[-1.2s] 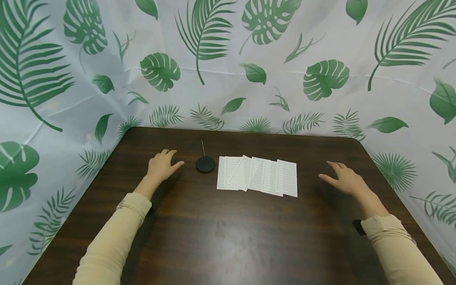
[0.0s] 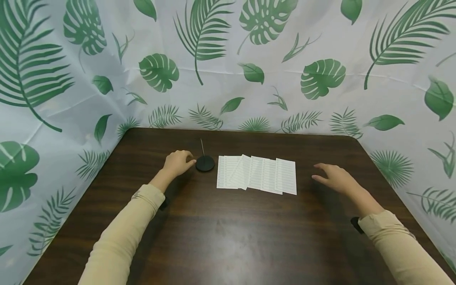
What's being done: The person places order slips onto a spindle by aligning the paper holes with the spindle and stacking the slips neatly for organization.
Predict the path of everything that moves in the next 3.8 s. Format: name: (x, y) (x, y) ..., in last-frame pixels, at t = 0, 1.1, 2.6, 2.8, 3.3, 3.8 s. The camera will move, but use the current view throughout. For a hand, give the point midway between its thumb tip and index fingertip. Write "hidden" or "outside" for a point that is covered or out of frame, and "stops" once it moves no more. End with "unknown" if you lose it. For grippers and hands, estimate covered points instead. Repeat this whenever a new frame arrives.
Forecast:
left hand: (202, 158) (213, 161) stops
right hand: (320, 172) (296, 174) (253, 163) (250, 160) (249, 166) (249, 168)

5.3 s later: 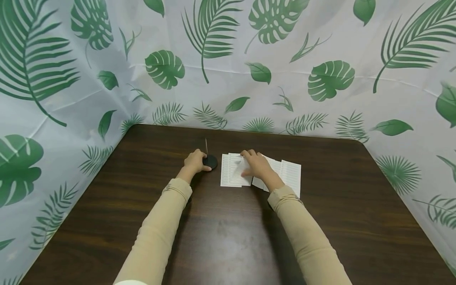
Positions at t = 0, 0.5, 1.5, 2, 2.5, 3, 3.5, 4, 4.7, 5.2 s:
white order slip: (243, 167) (240, 161) (241, 159) (243, 156) (240, 154) (232, 150) (228, 147) (219, 147) (216, 146) (218, 149)
left hand: (217, 161) (217, 161) (217, 161) (218, 162) (217, 161) (220, 158) (214, 144) (215, 134) stops
right hand: (248, 164) (249, 159) (253, 159) (255, 156) (251, 154) (246, 150) (240, 147) (232, 147) (228, 149) (229, 152)

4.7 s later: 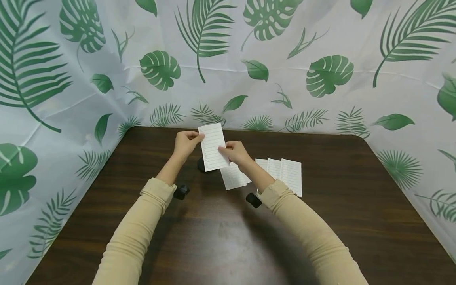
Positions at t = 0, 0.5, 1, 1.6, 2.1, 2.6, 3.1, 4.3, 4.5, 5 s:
white order slip: (214, 146) (216, 150) (214, 150) (215, 161) (216, 172) stops
left hand: (210, 135) (212, 137) (212, 137) (212, 149) (212, 160) (209, 161) (206, 161) (210, 164) stops
right hand: (226, 150) (228, 152) (227, 154) (227, 165) (231, 171) (232, 173) (239, 173) (248, 171) stops

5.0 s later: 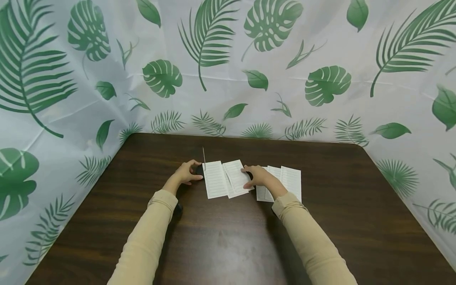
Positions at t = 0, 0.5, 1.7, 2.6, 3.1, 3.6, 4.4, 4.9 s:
white order slip: (237, 176) (238, 172) (242, 167) (240, 162) (236, 163) (236, 161) (228, 161) (222, 155)
left hand: (209, 170) (210, 170) (211, 170) (207, 165) (210, 163) (223, 158) (226, 151) (218, 143)
right hand: (250, 178) (250, 176) (259, 170) (256, 167) (254, 168) (253, 167) (246, 166) (241, 160)

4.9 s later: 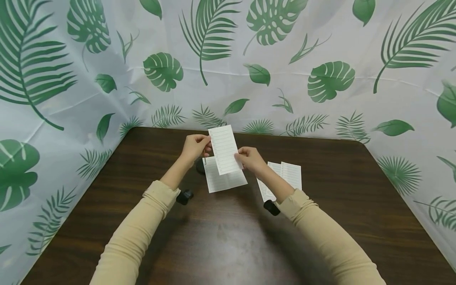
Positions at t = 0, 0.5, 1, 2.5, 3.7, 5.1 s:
white order slip: (224, 150) (218, 148) (215, 148) (214, 148) (215, 164) (215, 173)
left hand: (219, 139) (215, 138) (212, 136) (211, 138) (211, 153) (210, 162)
right hand: (242, 156) (236, 154) (232, 155) (231, 156) (230, 169) (233, 179)

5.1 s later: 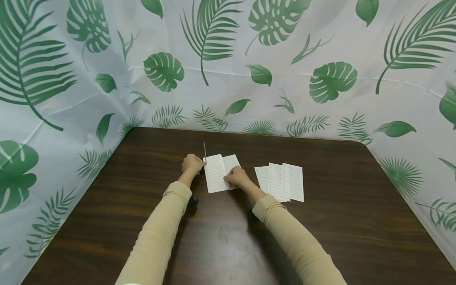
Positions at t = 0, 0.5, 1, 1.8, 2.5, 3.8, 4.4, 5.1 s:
white order slip: (232, 162) (232, 162) (232, 162) (232, 162) (237, 176) (239, 167) (242, 163) (243, 165)
right hand: (234, 180) (235, 180) (236, 180) (247, 172) (247, 176) (250, 167) (258, 169) (257, 170)

